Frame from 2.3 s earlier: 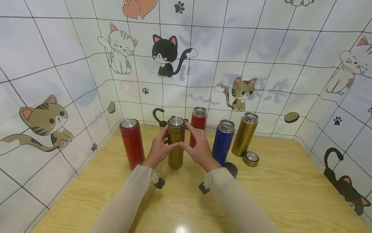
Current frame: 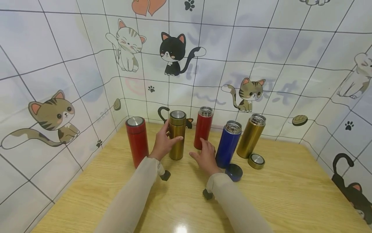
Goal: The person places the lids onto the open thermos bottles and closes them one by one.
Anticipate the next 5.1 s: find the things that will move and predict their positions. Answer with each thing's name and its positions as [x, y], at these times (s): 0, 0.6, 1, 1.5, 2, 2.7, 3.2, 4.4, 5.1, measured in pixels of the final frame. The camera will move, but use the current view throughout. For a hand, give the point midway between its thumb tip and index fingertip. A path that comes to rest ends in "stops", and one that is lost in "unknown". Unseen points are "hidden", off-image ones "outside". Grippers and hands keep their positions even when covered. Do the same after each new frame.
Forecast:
gold thermos with lid: [177, 135] [174, 133] [173, 132] [170, 131] stops
left hand: [179, 127] [176, 125] [174, 124] [172, 123] [171, 122] [171, 122] [168, 122] [188, 131] [198, 128]
right hand: [197, 145] [201, 145] [202, 147] [204, 153] [204, 152] [200, 157] [199, 157] [197, 155] [200, 154]

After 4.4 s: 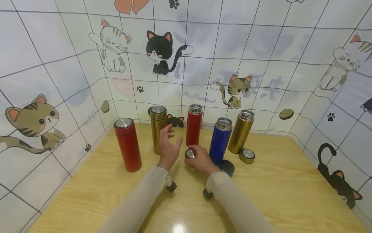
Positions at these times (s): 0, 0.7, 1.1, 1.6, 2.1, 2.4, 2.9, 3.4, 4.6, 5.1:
red thermos bottle: [194, 126] [194, 126] [194, 126] [194, 126] [194, 126] [194, 123] [193, 124] [191, 126] [190, 133] [189, 136]
red lid with steel top: [191, 155] [193, 154] [194, 151] [194, 149] [194, 147] [195, 147] [195, 144] [195, 144] [197, 141] [199, 138]
left hand: [179, 130] [189, 127] [188, 128] [191, 130] [193, 129] [195, 129] [193, 132] [191, 134] [191, 140] [192, 143]
right hand: [189, 153] [192, 152] [192, 151] [192, 148] [192, 146] [192, 145] [192, 142] [192, 141] [194, 138] [197, 134]

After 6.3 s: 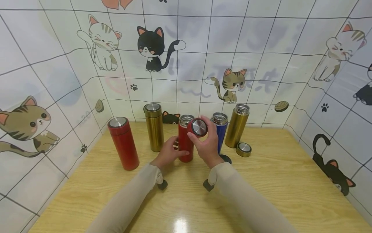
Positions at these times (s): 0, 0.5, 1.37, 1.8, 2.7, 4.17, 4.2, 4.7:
red lid with steel top: [198, 128] [198, 126] [194, 120] [189, 119] stops
left hand: [189, 144] [189, 146] [190, 148] [189, 148] [189, 148] [189, 129] stops
right hand: [198, 124] [198, 122] [191, 117] [186, 117] [182, 116] [184, 121] stops

